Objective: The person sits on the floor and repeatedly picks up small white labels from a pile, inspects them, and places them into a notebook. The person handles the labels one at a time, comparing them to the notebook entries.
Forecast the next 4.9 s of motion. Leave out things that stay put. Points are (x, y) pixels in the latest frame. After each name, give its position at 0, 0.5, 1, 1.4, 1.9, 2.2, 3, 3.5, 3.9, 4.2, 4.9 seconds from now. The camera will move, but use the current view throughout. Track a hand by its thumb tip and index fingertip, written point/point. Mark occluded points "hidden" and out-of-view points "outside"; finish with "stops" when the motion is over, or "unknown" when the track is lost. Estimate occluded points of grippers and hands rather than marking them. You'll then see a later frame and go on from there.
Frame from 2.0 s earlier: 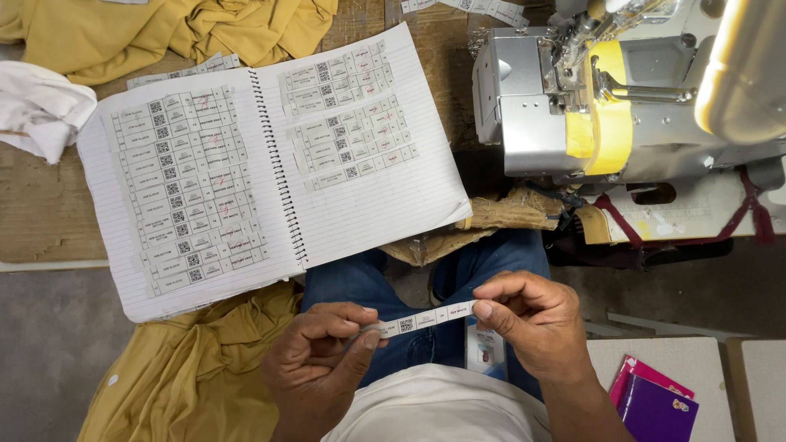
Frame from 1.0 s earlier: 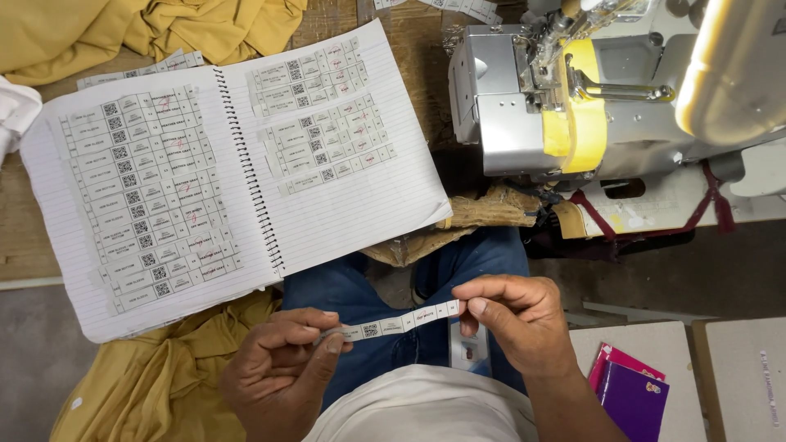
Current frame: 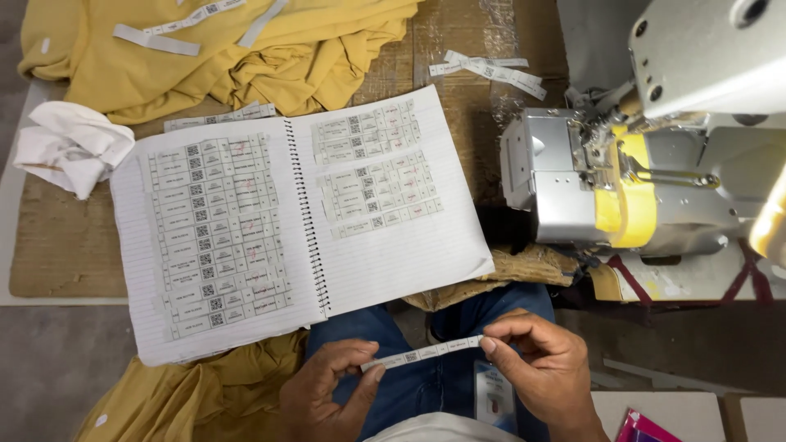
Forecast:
white QR code label strip: (424, 354) (427, 339) (426, 321) (424, 323) (427, 342) (432, 353) (427, 365) (422, 362) (422, 360) (425, 363) (458, 385)
left hand: (380, 364)/(371, 357) (390, 353)/(396, 345) (394, 338)/(396, 337) (390, 336)/(390, 340) (388, 351)/(388, 357) (385, 361)/(387, 369) (367, 375)/(368, 383) (368, 376)/(367, 381) (371, 375)/(370, 383) (360, 363)/(356, 360) (465, 405)/(471, 360)
right hand: (483, 340)/(484, 334) (464, 330)/(460, 321) (456, 313)/(454, 312) (459, 314)/(456, 308) (471, 329)/(470, 321) (485, 340)/(486, 329) (484, 351)/(486, 339) (478, 346)/(480, 336) (479, 344)/(481, 334) (482, 345)/(486, 335) (471, 379)/(470, 377)

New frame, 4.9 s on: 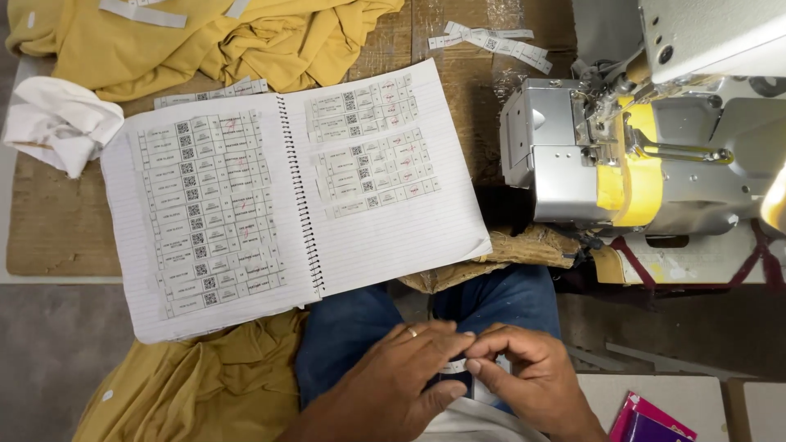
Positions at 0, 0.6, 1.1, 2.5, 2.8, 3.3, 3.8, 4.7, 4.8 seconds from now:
white QR code label strip: (453, 366) (392, 243) (381, 214) (383, 212) stops
left hand: (460, 385)/(468, 341) (336, 256)/(338, 252) (336, 223)/(333, 225) (341, 232)/(355, 229) (345, 238)/(347, 227) (355, 227)/(364, 194) (305, 203)/(306, 168) (213, 25)/outside (195, 10)/outside
right hand: (469, 360)/(468, 358) (453, 234)/(451, 233) (440, 202)/(444, 200) (442, 213)/(426, 206) (459, 224)/(435, 207) (460, 331)/(456, 316) (448, 320)/(444, 312) stops

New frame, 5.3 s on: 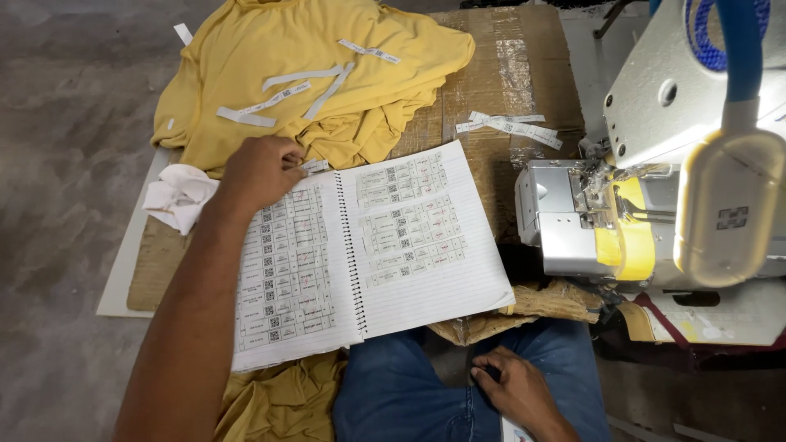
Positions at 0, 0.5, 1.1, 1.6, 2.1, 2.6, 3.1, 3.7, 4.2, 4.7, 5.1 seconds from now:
white QR code label strip: (305, 169) (300, 157) (298, 130) (466, 372) (478, 392) (476, 385) (464, 381) (444, 374) (447, 338) (441, 397) (426, 389)
left hand: (302, 173)/(302, 156) (297, 157)/(301, 152) (296, 116)/(296, 124) (474, 355)/(480, 355) (465, 401)/(467, 387) (435, 410)/(434, 386) (420, 411)/(420, 396) (391, 386)/(395, 384) (390, 373)/(392, 366) (425, 406)/(430, 392) (384, 402)/(384, 402)
right hand: (475, 370)/(473, 365) (478, 369)/(475, 365) (483, 370)/(479, 361) (519, 371)/(503, 342) (513, 362)/(511, 365) (525, 357)/(522, 358) (517, 356)/(514, 357) (498, 365)/(502, 371) (491, 351)/(496, 360) (478, 399)/(486, 404) (481, 379)/(487, 387)

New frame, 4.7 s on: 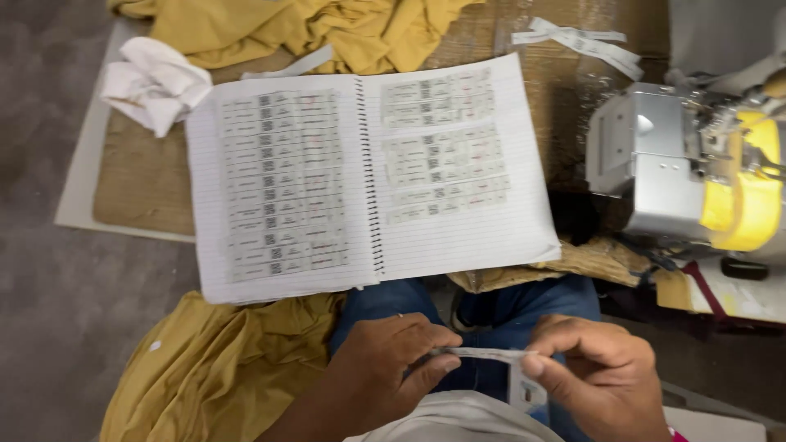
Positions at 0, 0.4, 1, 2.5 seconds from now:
white QR code label strip: (479, 354) (454, 341) (464, 259) (478, 296)
left hand: (457, 361)/(460, 344) (404, 350)/(403, 348) (411, 266)/(405, 275) (472, 306)/(468, 291)
right hand: (521, 359)/(528, 365) (514, 334)/(518, 342) (524, 255)/(531, 266) (522, 301)/(525, 309)

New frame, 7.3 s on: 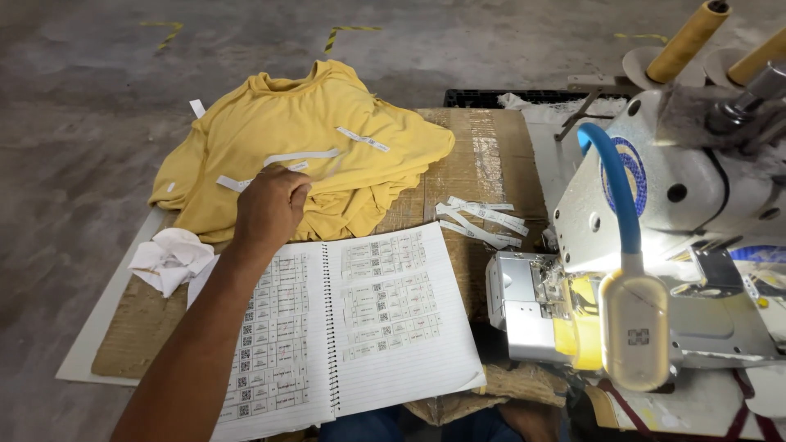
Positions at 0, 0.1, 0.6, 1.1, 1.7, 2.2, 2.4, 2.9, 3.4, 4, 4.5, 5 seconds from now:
white QR code label strip: (317, 183) (334, 189) outside outside outside outside outside outside outside outside (430, 441) (433, 441)
left hand: (306, 190)/(311, 186) (315, 197)/(321, 194) (396, 433)/outside outside outside outside outside outside outside outside (400, 441)/outside (402, 441)/outside

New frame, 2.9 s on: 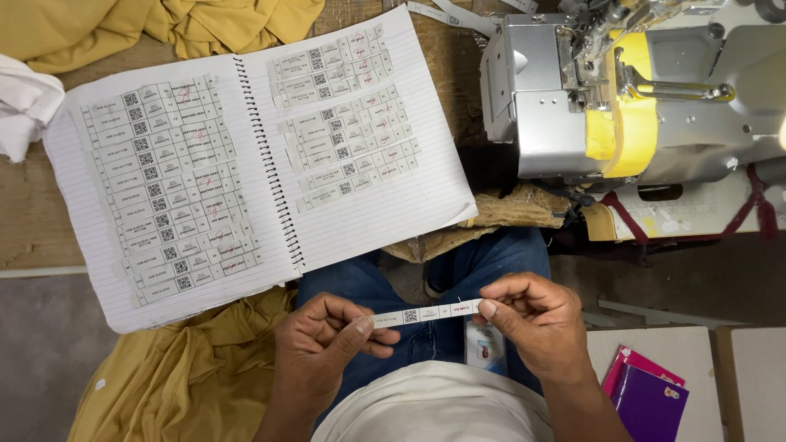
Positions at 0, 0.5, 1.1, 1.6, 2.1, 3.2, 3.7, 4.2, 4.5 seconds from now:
white QR code label strip: (422, 314) (422, 314) (423, 280) (415, 275) (418, 274) (416, 284) (374, 244) (369, 213) (386, 267)
left hand: (369, 319)/(367, 324) (368, 319)/(367, 324) (392, 294)/(389, 297) (384, 280)/(384, 285) (387, 279)/(385, 284) (385, 291)/(382, 295) (328, 268)/(319, 277) (311, 227)/(308, 256) (341, 288)/(329, 306)
right hand: (482, 308)/(485, 294) (482, 307)/(484, 293) (460, 273)/(455, 269) (447, 269)/(444, 265) (448, 268)/(445, 265) (452, 276)/(447, 272) (443, 227)/(441, 225) (440, 198)/(439, 193) (441, 235)/(442, 235)

